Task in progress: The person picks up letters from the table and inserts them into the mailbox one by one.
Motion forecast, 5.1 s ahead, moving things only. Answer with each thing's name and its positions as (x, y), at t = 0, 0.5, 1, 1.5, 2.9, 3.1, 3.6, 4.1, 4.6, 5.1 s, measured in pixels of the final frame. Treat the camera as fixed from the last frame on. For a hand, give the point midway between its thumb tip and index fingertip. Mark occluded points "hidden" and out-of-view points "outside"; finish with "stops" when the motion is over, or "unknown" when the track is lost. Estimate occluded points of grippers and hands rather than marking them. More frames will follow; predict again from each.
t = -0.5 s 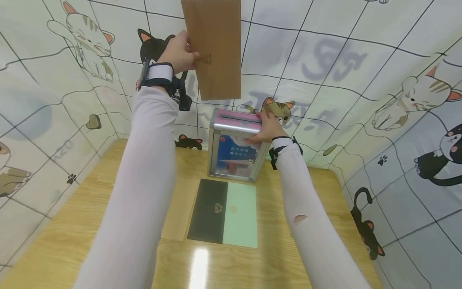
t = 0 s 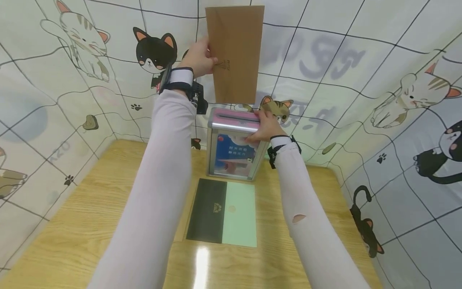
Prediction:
brown envelope: (235, 56) (243, 67) (245, 72) (243, 76) (243, 94) (243, 97) hidden hidden hidden hidden
left hand: (220, 52) (229, 63) (230, 67) (228, 70) (228, 88) (228, 92) (232, 82) (220, 83) (191, 92) (175, 98)

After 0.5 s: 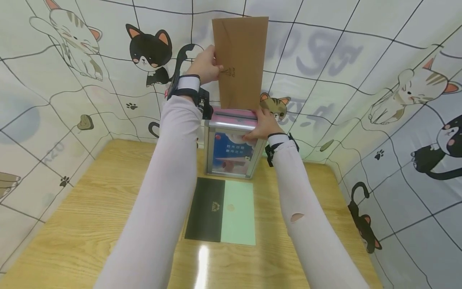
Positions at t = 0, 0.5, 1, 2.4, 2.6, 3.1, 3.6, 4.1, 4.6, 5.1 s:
brown envelope: (240, 64) (241, 70) (240, 74) (239, 92) (239, 95) hidden hidden hidden hidden hidden
left hand: (224, 60) (226, 65) (224, 68) (225, 86) (225, 90) (228, 80) (216, 81) (186, 91) (170, 97) (174, 110)

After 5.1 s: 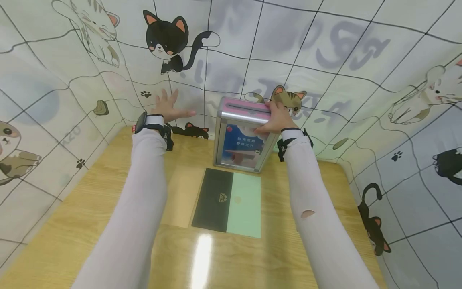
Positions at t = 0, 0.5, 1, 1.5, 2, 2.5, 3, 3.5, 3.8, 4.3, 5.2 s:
left hand: (187, 100) (193, 116) (197, 127) (197, 135) (198, 142) (197, 147) (196, 156) (197, 163) (196, 165) (196, 168) (195, 175)

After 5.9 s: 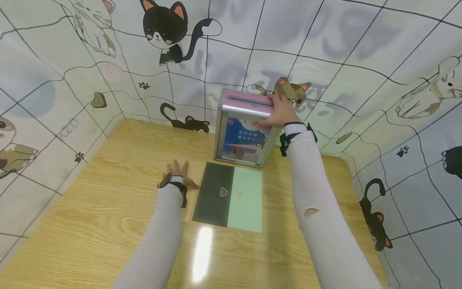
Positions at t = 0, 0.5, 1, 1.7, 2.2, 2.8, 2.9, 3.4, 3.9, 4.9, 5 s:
light tan envelope: (189, 193) (190, 192) (190, 192) (185, 190) (187, 183) (186, 162) (185, 158) (183, 143) (179, 125) (183, 91) (182, 88)
left hand: (195, 173) (196, 173) (195, 172) (185, 168) (184, 159) (180, 140) (179, 136) (175, 115) (171, 97) (171, 65) (171, 62)

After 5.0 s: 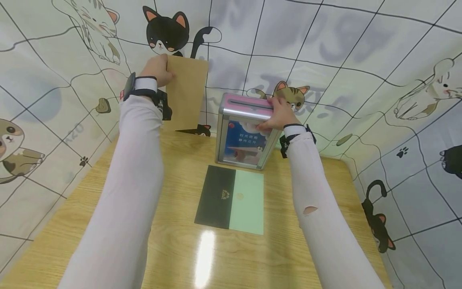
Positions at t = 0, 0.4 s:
light tan envelope: (184, 93) (189, 81)
left hand: (173, 68) (174, 54)

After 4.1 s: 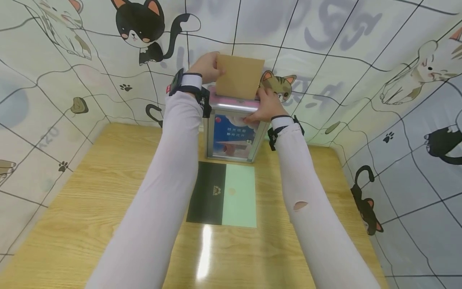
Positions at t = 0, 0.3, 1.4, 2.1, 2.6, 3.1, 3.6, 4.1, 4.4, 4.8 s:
mint green envelope: (240, 195) (240, 195) (240, 195) (240, 195) (240, 195) (240, 195) (240, 195) (240, 196) (246, 196) (252, 194)
left hand: (226, 67) (230, 68) (231, 101) stops
right hand: (253, 108) (253, 104) (253, 105) (270, 113) (263, 148) (257, 168) (252, 177) (249, 179) (252, 179) (256, 179)

